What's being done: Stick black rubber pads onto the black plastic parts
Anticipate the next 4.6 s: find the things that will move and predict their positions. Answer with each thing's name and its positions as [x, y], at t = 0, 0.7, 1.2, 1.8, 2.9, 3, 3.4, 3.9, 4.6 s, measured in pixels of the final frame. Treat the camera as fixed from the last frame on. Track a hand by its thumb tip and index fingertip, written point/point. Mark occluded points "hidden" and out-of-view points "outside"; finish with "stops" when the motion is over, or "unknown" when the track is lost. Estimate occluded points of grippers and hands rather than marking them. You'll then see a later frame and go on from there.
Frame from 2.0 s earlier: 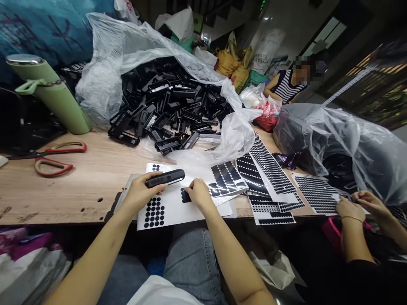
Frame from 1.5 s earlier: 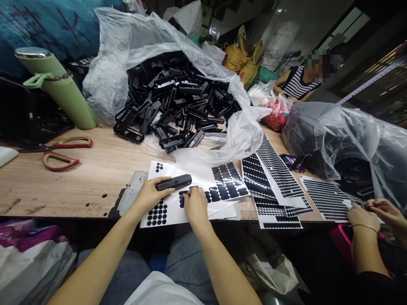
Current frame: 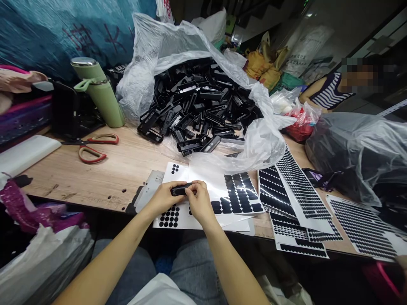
black plastic part: hidden hidden hidden [163, 173] [174, 194] stops
black rubber pad: hidden hidden hidden hidden hidden [202, 204] [205, 196] [193, 193] [191, 193]
right hand: [189, 188]/[187, 192] [186, 187]/[193, 187] [196, 192]/[200, 188] [179, 200]/[176, 203] [205, 192]/[209, 192] [206, 193]/[208, 193] [205, 192]/[203, 196] [194, 190]/[195, 193] [194, 190]/[194, 193]

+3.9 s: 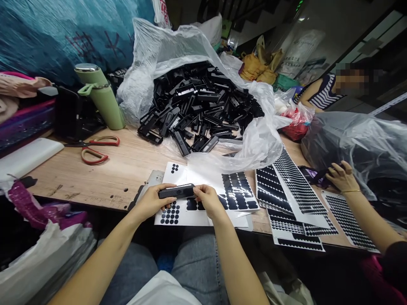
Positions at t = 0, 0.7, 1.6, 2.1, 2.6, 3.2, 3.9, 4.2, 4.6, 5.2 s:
black plastic part: hidden hidden hidden hidden [165, 205] [172, 199] [176, 195] [173, 192] [175, 196] [169, 200]
right hand: [194, 187]/[195, 191] [194, 188]/[194, 191] [178, 202]/[176, 204] [179, 200]/[175, 203] [180, 196]/[178, 202] [197, 192]/[201, 190] [207, 198]/[206, 198] [207, 200]/[207, 200] [197, 198]/[195, 201] [173, 198]/[172, 203]

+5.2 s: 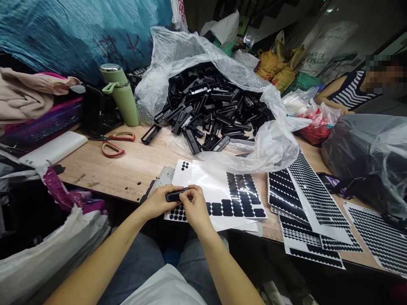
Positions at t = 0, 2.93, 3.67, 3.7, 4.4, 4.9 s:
smartphone: [92, 110] [72, 125] [86, 123] [88, 120] [94, 117] [99, 114]
black phone stand: [111, 124] [125, 137] [197, 164] [204, 165] [235, 188] [242, 183]
left hand: [179, 201]/[184, 189] [55, 121]/[49, 119] [81, 121]/[79, 119] [83, 119]/[81, 116] unknown
right hand: [183, 194]/[181, 198] [135, 136]/[121, 128] [202, 163]/[194, 161] [209, 165]/[201, 162] [249, 191]/[241, 177] [252, 186]/[249, 182]

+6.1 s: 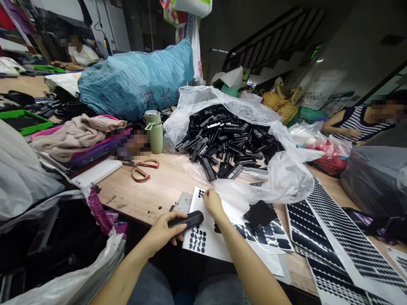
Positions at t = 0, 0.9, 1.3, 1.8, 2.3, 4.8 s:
black plastic part: [186, 221] [193, 219] [192, 219] [206, 208] [207, 216] hidden
left hand: [188, 225]/[187, 217] [198, 225]/[200, 213] [199, 225]/[200, 213] [208, 215]/[207, 203] [208, 224]/[209, 212] [222, 168]/[214, 163]
right hand: [206, 193]/[205, 195] [206, 214]/[206, 218] [205, 216]/[205, 219] [225, 222]/[225, 221] [220, 216]/[227, 216] [210, 196]/[210, 199]

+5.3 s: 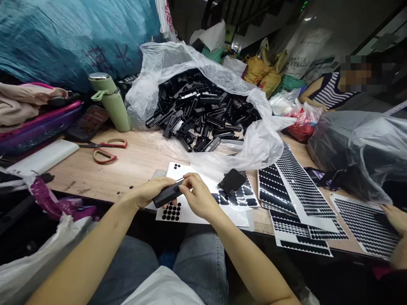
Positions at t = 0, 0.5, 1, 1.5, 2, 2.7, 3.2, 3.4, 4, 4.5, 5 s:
black plastic part: [169, 194] [173, 198] [174, 189] [185, 194] [184, 194] [186, 203] [186, 205] [186, 205] [178, 207] hidden hidden
black rubber pad: hidden hidden hidden [195, 207] [198, 205] [206, 200] [205, 203] [205, 203] [189, 206] hidden hidden
left hand: [179, 180]/[181, 192] [183, 184]/[183, 196] [176, 183]/[179, 185] [187, 187]/[187, 193] [187, 186]/[186, 193] [187, 193]/[187, 204] [187, 195]/[187, 205] [188, 195]/[187, 205] [173, 199]/[173, 209] [133, 164]/[130, 157] unknown
right hand: [181, 185]/[182, 190] [183, 192]/[183, 196] [194, 196]/[200, 194] [198, 204]/[201, 201] [200, 204]/[197, 207] [205, 199]/[215, 198] [205, 200]/[214, 200] [205, 201]/[213, 200] [198, 200]/[213, 197] [189, 205]/[192, 204] [201, 205]/[202, 208]

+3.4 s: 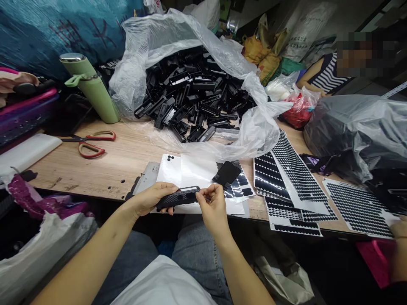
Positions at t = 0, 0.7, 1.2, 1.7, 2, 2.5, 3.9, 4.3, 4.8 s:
black plastic part: [179, 197] [170, 200] hidden hidden hidden hidden hidden hidden hidden
black plastic part: hidden hidden hidden hidden [154, 150] [144, 170] [168, 186] [172, 187] [171, 197]
black plastic part: hidden hidden hidden hidden [158, 142] [141, 152] stops
black plastic part: hidden hidden hidden hidden [151, 155] [122, 162] [118, 171] stops
black rubber pad: [199, 194] [182, 198] hidden hidden hidden hidden hidden hidden hidden
black rubber pad: hidden hidden hidden hidden hidden hidden [187, 202] [187, 204] [179, 196]
left hand: [181, 187]/[181, 197] [164, 192]/[165, 203] [119, 157]/[115, 150] unknown
right hand: [199, 193]/[207, 191] [192, 192]/[207, 188] [182, 197]/[185, 196] [195, 197]/[196, 199] [177, 196]/[175, 196] [178, 196]/[175, 200] [191, 194]/[194, 192] [194, 203]/[191, 205] [185, 195]/[184, 200]

